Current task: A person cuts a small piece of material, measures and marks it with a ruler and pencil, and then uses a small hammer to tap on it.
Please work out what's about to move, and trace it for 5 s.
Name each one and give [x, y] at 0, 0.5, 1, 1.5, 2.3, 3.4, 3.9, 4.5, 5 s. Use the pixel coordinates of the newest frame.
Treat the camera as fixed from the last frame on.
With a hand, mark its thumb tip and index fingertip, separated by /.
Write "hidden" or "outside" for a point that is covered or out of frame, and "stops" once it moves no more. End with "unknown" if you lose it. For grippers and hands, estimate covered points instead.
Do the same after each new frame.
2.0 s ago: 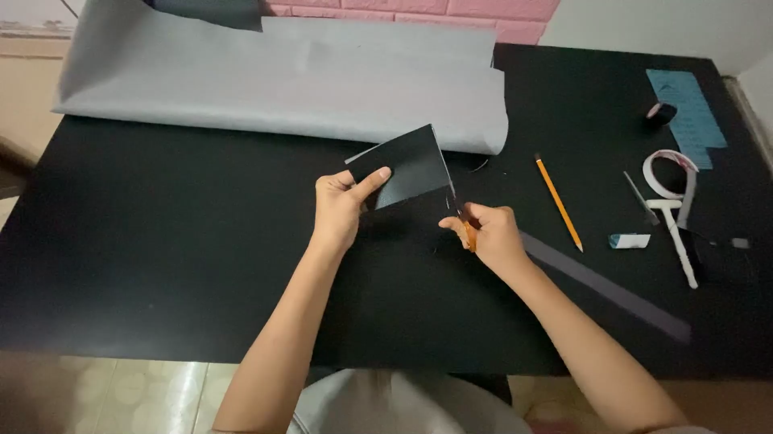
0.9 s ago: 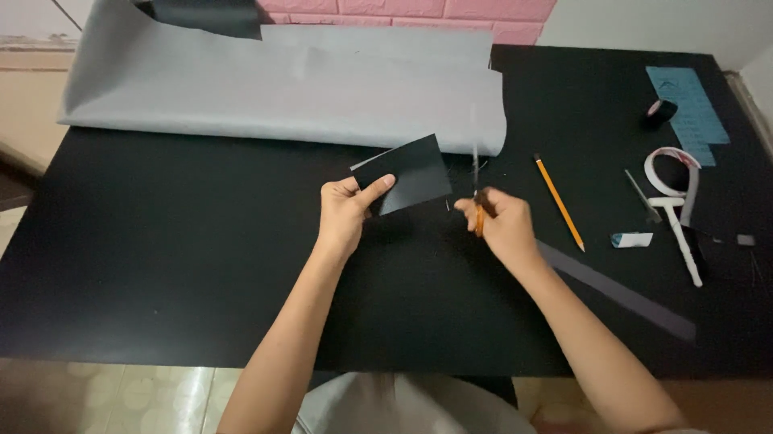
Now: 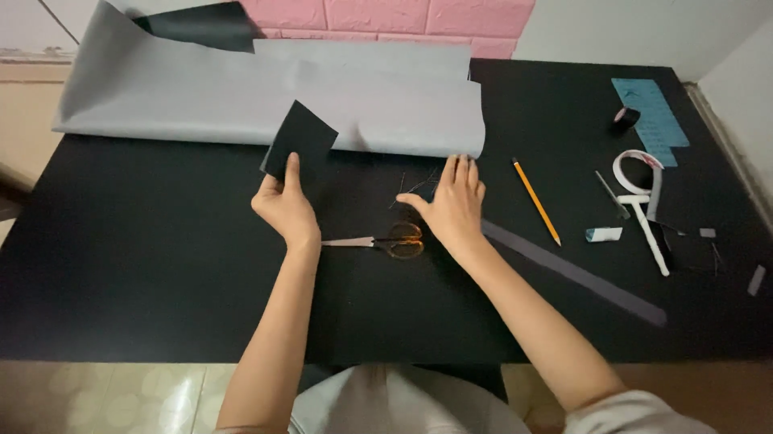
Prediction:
small black-and-gray leather rectangle: [300, 145] [311, 145] [324, 152] [341, 156] [363, 165] [390, 192] [398, 187] [426, 231] [400, 176]
bunch of thin leather trimmings: [417, 188] [421, 187] [548, 219] [699, 258] stops
left hand: [290, 151]/[292, 152] [302, 165]/[305, 165] [318, 162]/[294, 203] [329, 169]/[328, 183] [351, 178]/[348, 197] [364, 173]/[363, 173] [373, 183]/[371, 181] [399, 228]/[401, 224] [375, 180]/[363, 155]
right hand: [398, 197]/[451, 158] [418, 190]/[412, 188] [691, 174]/[690, 161] [501, 195]/[508, 192] [630, 186]/[628, 191] [418, 195]/[420, 200] [422, 178]/[428, 187] [420, 201]/[415, 192] [428, 185]/[428, 183]

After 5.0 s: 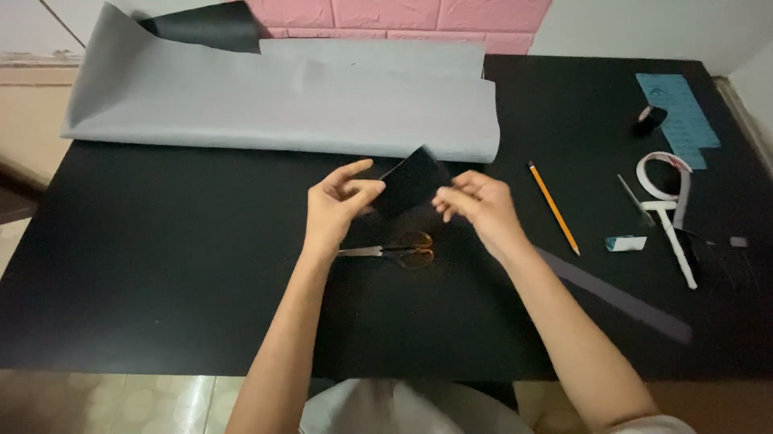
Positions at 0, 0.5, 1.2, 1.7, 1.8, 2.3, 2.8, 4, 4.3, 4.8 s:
small black-and-gray leather rectangle: [411, 183] [415, 181] [493, 163] [349, 271] [372, 299] [399, 314] [421, 295] stops
translucent purple ruler: [594, 286] [594, 286] [594, 286] [594, 286] [594, 286] [592, 322] [567, 307] [450, 286] stops
left hand: [384, 188]/[372, 161] [388, 196]/[384, 191] [356, 173]/[335, 165] [344, 258]/[325, 257] [364, 287]/[353, 268] [412, 366]/[403, 333] [415, 343]/[404, 304] [442, 328]/[434, 294] stops
right hand: [440, 193]/[441, 190] [443, 182]/[442, 181] [490, 153]/[492, 159] [397, 268]/[397, 236] [406, 271]/[403, 238] [565, 315]/[569, 292] [535, 286]/[537, 263] [545, 218]/[553, 200] [550, 214]/[552, 208] [565, 192]/[525, 200]

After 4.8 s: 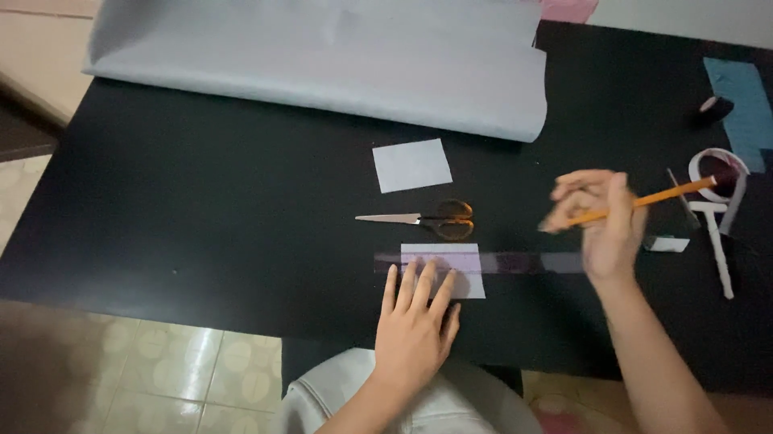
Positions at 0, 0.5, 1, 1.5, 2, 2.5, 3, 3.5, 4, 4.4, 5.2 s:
orange pencil: [636, 203] [577, 212] [578, 213] [554, 221] [554, 221] [485, 232] [464, 230] [460, 231] [464, 233] [473, 230] [529, 234]
right hand: [618, 180]/[569, 184] [562, 184]/[507, 203] [567, 185]/[515, 203] [542, 194]/[491, 217] [538, 195]/[494, 214] [430, 227]/[440, 241] [418, 224]/[429, 246] [417, 230]/[430, 247] [423, 237]/[439, 251] [432, 235]/[449, 250] [484, 237]/[500, 250]

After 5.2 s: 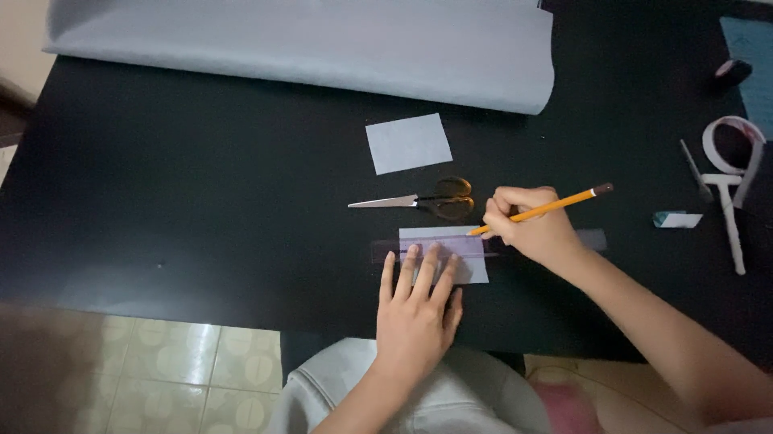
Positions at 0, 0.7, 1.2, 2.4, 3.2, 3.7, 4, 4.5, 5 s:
orange-handled scissors: [419, 200] [419, 200] [419, 200] [419, 200] [419, 200] [419, 200] [419, 200] [438, 187] [542, 144]
small black-and-gray leather rectangle: [443, 256] [443, 256] [443, 256] [443, 256] [443, 256] [431, 254] [334, 196] [354, 107] [483, 119]
translucent purple ruler: [488, 246] [491, 242] [492, 246] [493, 249] [624, 281] [653, 231] stops
orange pencil: [540, 211] [567, 209] [523, 223] [496, 244] outside [654, 286] [603, 168] stops
left hand: [460, 293]/[456, 258] [462, 290]/[457, 254] [460, 289]/[457, 255] [461, 290]/[458, 256] [438, 281]/[415, 262] [427, 248]/[398, 221] [335, 190]/[320, 175] [339, 104]/[348, 102] [484, 121]/[474, 128]
right hand: [488, 215]/[506, 227] [504, 213]/[523, 225] [463, 208]/[476, 225] [442, 208]/[453, 221] [659, 334]/[658, 299] [577, 207]/[566, 178] [542, 176]/[515, 143] [466, 197]/[460, 187] [507, 149]/[514, 152]

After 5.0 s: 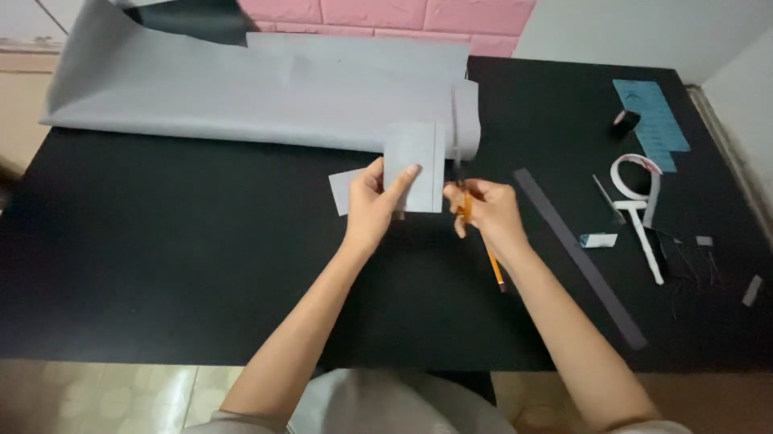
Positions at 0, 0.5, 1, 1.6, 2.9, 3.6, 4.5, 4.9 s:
orange-handled scissors: [461, 183] [449, 192] [420, 210] stops
small black-and-gray leather rectangle: [414, 166] [380, 142] [361, 134] [365, 140] [364, 143] [364, 140] [379, 142] [373, 155]
left hand: [417, 168]/[412, 174] [395, 175]/[386, 174] [389, 160]/[382, 153] [388, 160]/[379, 154] [391, 162]/[382, 154] [390, 162]/[383, 157] [403, 169]/[394, 164] [386, 164]/[379, 172]
right hand: [441, 190]/[449, 192] [436, 208]/[443, 217] [404, 228]/[423, 249] [404, 237]/[422, 254] [404, 236]/[424, 253] [405, 232]/[427, 251] [406, 228]/[426, 251] [409, 235]/[429, 254]

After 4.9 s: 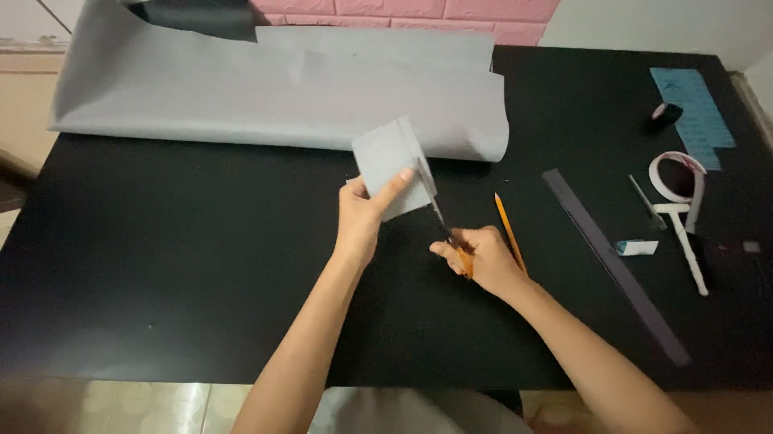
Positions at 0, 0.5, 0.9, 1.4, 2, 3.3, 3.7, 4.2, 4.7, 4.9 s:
small black-and-gray leather rectangle: [394, 168] [383, 170] [377, 167] [373, 165] [372, 165] [392, 177] [393, 177] [387, 188] [396, 194] [395, 194]
left hand: [407, 176]/[398, 182] [406, 165]/[395, 186] [395, 174]/[383, 196] [396, 169]/[387, 190] [396, 160]/[387, 179] [420, 180]/[407, 199] [422, 181]/[409, 201] [395, 168]/[386, 195] [399, 179]/[392, 202] [396, 180]/[391, 202]

